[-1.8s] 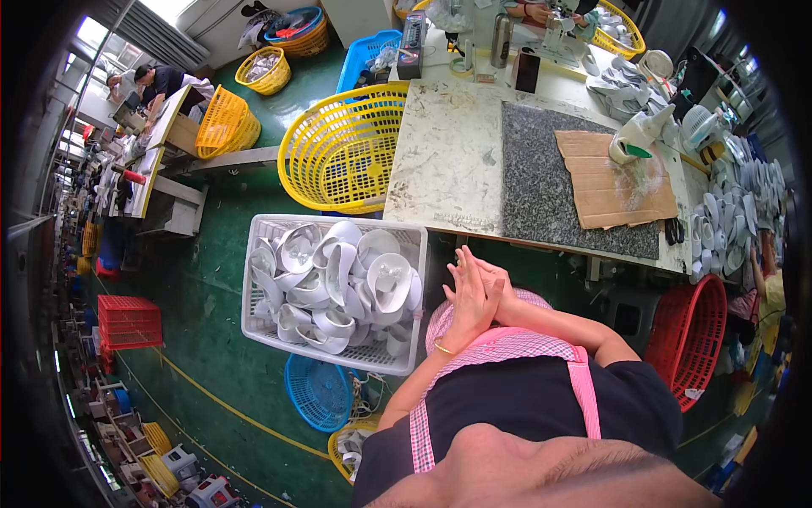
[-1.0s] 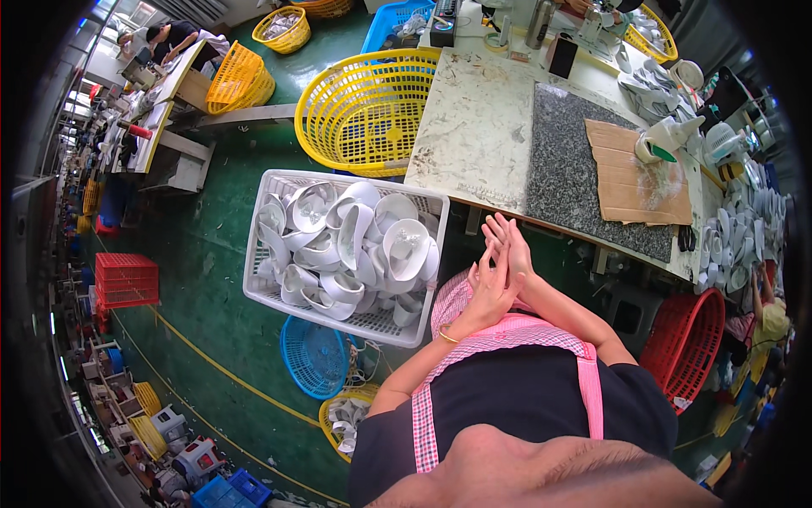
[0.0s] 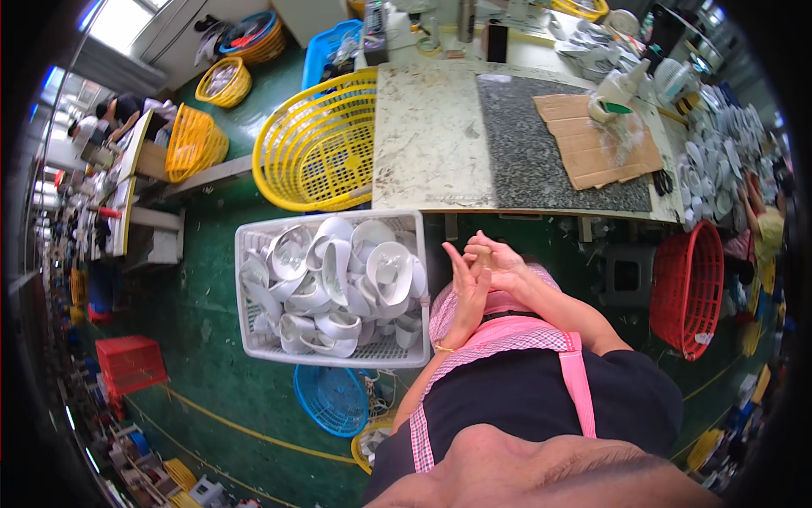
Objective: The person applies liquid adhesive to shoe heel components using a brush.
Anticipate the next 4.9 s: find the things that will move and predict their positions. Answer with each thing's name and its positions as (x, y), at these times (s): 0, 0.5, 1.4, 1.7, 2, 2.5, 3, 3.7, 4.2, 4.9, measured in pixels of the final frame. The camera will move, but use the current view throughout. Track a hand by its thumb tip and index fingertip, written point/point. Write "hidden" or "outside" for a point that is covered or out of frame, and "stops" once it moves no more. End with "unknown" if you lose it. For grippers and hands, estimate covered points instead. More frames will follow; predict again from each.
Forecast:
brown cardboard sheet: (596, 141) (596, 141) (573, 150) (580, 152) (556, 152) (515, 166) (533, 144) stops
translucent glue dispenser bottle: (614, 94) (614, 94) (614, 94) (601, 95) (574, 96) (524, 102) (539, 88) stops
green glue brush: (617, 108) (617, 108) (617, 108) (600, 111) (573, 114) (525, 126) (545, 107) stops
left hand: (486, 269)/(446, 245) (500, 261)/(454, 236) (527, 159)/(528, 161) (538, 169)/(529, 172) (510, 178)/(508, 182) (469, 200)/(468, 203) (435, 231)/(450, 238) (420, 208)/(428, 187) (492, 227)/(486, 204) (478, 308)/(465, 300)
right hand: (479, 227)/(485, 243) (491, 228)/(485, 225) (647, 151)/(649, 150) (640, 150)/(643, 152) (622, 144)/(627, 140) (593, 127)/(596, 120) (497, 160)/(490, 157) (463, 174)/(443, 177) (455, 191)/(462, 210) (530, 217)/(516, 224)

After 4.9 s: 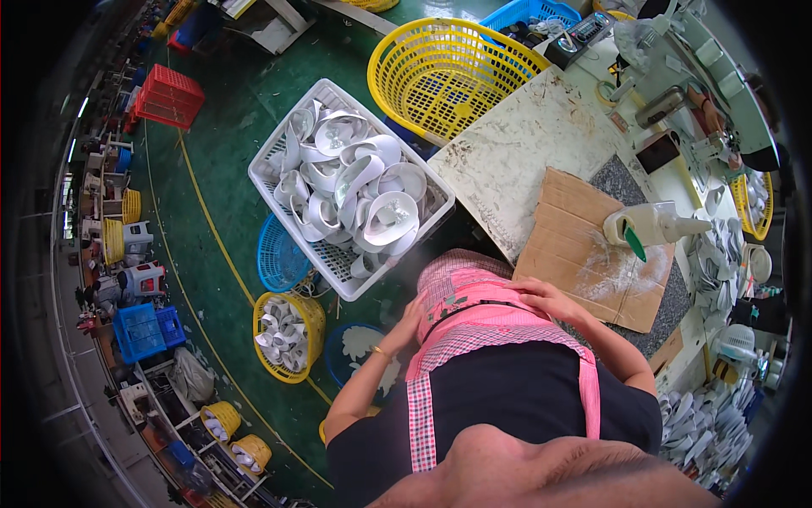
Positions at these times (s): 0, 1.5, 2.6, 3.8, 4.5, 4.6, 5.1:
green glue brush: (633, 243) (633, 243) (633, 243) (633, 243) (632, 238) (630, 248) (574, 236)
white shoe upper: (390, 220) (393, 218) (445, 203) (518, 175) (524, 194) (541, 197) (547, 240)
left hand: (423, 307)/(424, 291) (399, 217)/(401, 214) (366, 235)/(364, 234) (491, 202)/(494, 201) (518, 178)/(518, 165) (521, 183)/(523, 177) (538, 236)/(548, 227)
right hand: (522, 298)/(510, 289) (480, 254)/(475, 249) (471, 194)/(469, 188) (585, 288)/(585, 279) (630, 247)/(637, 244) (632, 257)/(634, 251) (590, 242)/(583, 241)

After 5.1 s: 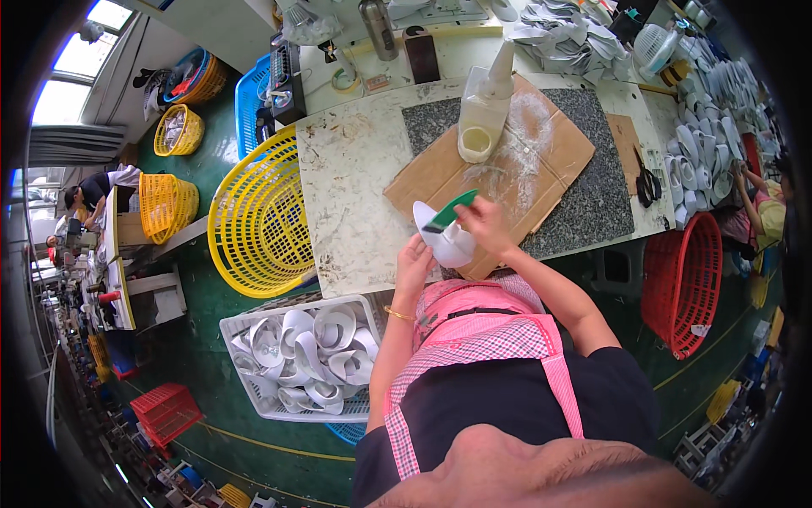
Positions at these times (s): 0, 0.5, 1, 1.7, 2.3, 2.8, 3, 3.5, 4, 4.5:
green glue brush: (450, 212) (449, 214) (443, 214) (453, 243) (475, 245) (502, 238) (488, 238) (508, 206) (482, 224) (489, 231)
white shoe upper: (443, 236) (446, 240) (440, 244) (442, 236) (448, 231) (445, 219) (441, 221) (458, 237) (458, 242) (425, 221)
left hand: (433, 245)/(432, 227) (433, 255)/(433, 234) (428, 261)/(424, 237) (429, 249)/(426, 229) (439, 250)/(441, 238) (440, 235)/(434, 215) (445, 231)/(446, 218) (446, 224)/(452, 215) (445, 233)/(448, 222) (424, 230)/(419, 217)
right hand: (464, 199)/(461, 204) (459, 203)/(456, 202) (457, 208)/(455, 204) (464, 244)/(454, 239) (487, 246)/(478, 242) (508, 244)/(500, 237) (497, 241)/(491, 232) (512, 210)/(511, 210) (488, 230)/(487, 224) (494, 208)/(483, 215)

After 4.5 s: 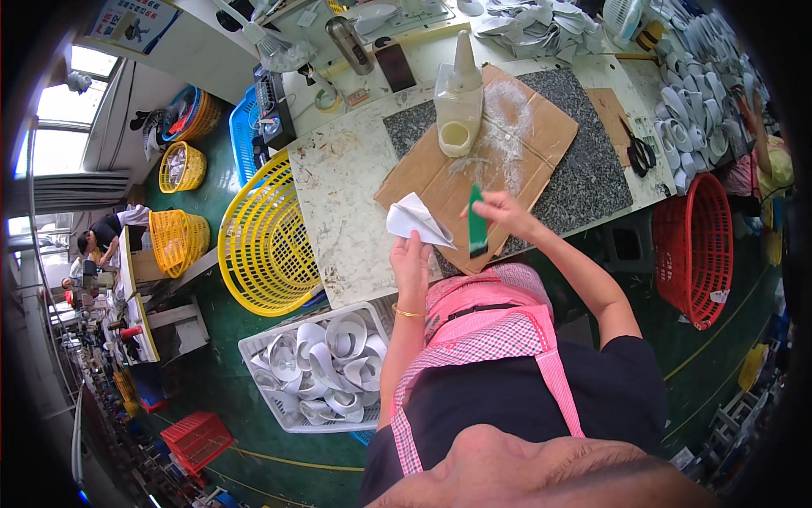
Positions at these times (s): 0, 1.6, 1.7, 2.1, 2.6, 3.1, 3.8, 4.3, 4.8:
green glue brush: (477, 222) (471, 169) (474, 153) (472, 130) (426, 202) (457, 207) (449, 217) (433, 233) (444, 224)
white shoe upper: (416, 222) (411, 233) (410, 232) (419, 222) (419, 220) (414, 221) (414, 224) (406, 236) (411, 234)
left hand: (415, 231)/(411, 219) (405, 243)/(411, 235) (405, 243)/(412, 236) (419, 235)/(415, 222) (415, 230)/(413, 217) (410, 234)/(409, 222) (407, 239)/(407, 226) (409, 252)/(413, 245) (412, 252)/(420, 243)
right hand: (479, 200)/(470, 208) (461, 170)/(465, 173) (466, 156)/(468, 158) (471, 126)/(473, 130) (435, 197)/(433, 196) (457, 210)/(453, 207) (455, 216)/(452, 213) (440, 232)/(437, 231) (449, 225)/(447, 224)

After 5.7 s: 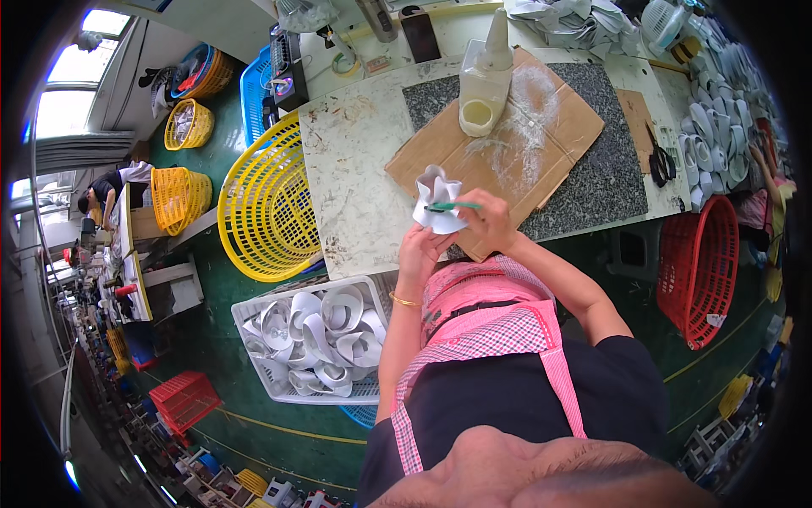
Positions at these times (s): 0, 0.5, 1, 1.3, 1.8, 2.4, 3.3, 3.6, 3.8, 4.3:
green glue brush: (453, 207) (493, 175) (492, 113) (512, 118) (519, 120) (513, 120) (461, 203) (449, 194) (472, 184) (463, 188)
white shoe upper: (438, 202) (442, 211) (420, 211) (421, 207) (394, 232) (412, 223) (416, 196) (414, 191) (409, 195) (424, 204)
left hand: (429, 228)/(435, 210) (432, 237)/(435, 221) (419, 241)/(423, 223) (408, 230)/(410, 210) (353, 256)/(343, 256) (420, 250)/(411, 231) (411, 205)/(422, 200) (409, 203)/(421, 195) (393, 209)/(406, 198) (387, 222)/(403, 204)
right hand: (467, 198)/(464, 192) (499, 169)/(498, 173) (499, 118)/(495, 114) (515, 112)/(514, 116) (529, 117)/(522, 123) (524, 118)/(516, 123) (477, 196)/(470, 192) (470, 192)/(461, 186) (479, 187)/(471, 181) (472, 188)/(469, 185)

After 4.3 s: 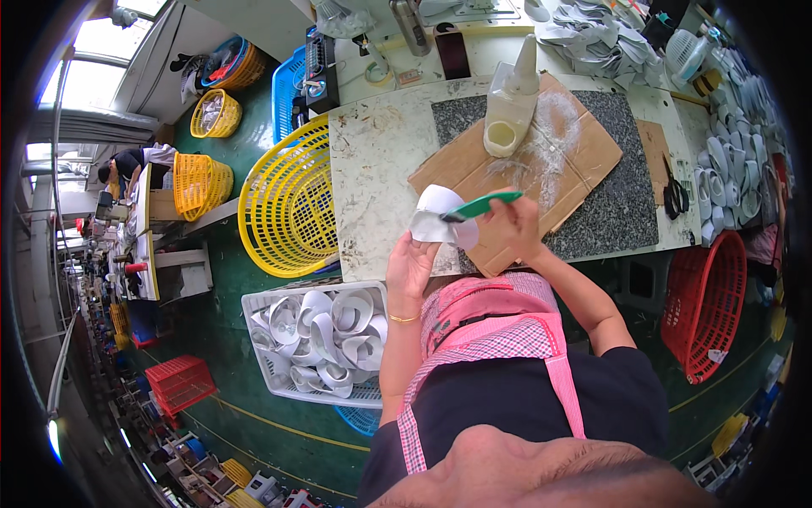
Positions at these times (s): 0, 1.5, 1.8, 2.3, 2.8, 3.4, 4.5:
green glue brush: (481, 206) (525, 166) (543, 153) (515, 130) (471, 183) (483, 226) (476, 223)
white shoe upper: (441, 217) (320, 219) stops
white shoe upper: (318, 324) (307, 318) (304, 322) (432, 230) (436, 204) (425, 216) (456, 225)
left hand: (406, 232)/(423, 215) (313, 316)/(314, 322) (324, 320)/(317, 320) (426, 230)/(424, 215) (451, 225)/(452, 223) (421, 224)/(425, 207) (462, 241)/(450, 220)
right hand: (490, 206)/(487, 203) (532, 162)/(528, 166) (549, 149)/(546, 155) (523, 130)/(522, 131) (481, 177)/(481, 181) (491, 222)/(480, 215) (487, 223)/(479, 219)

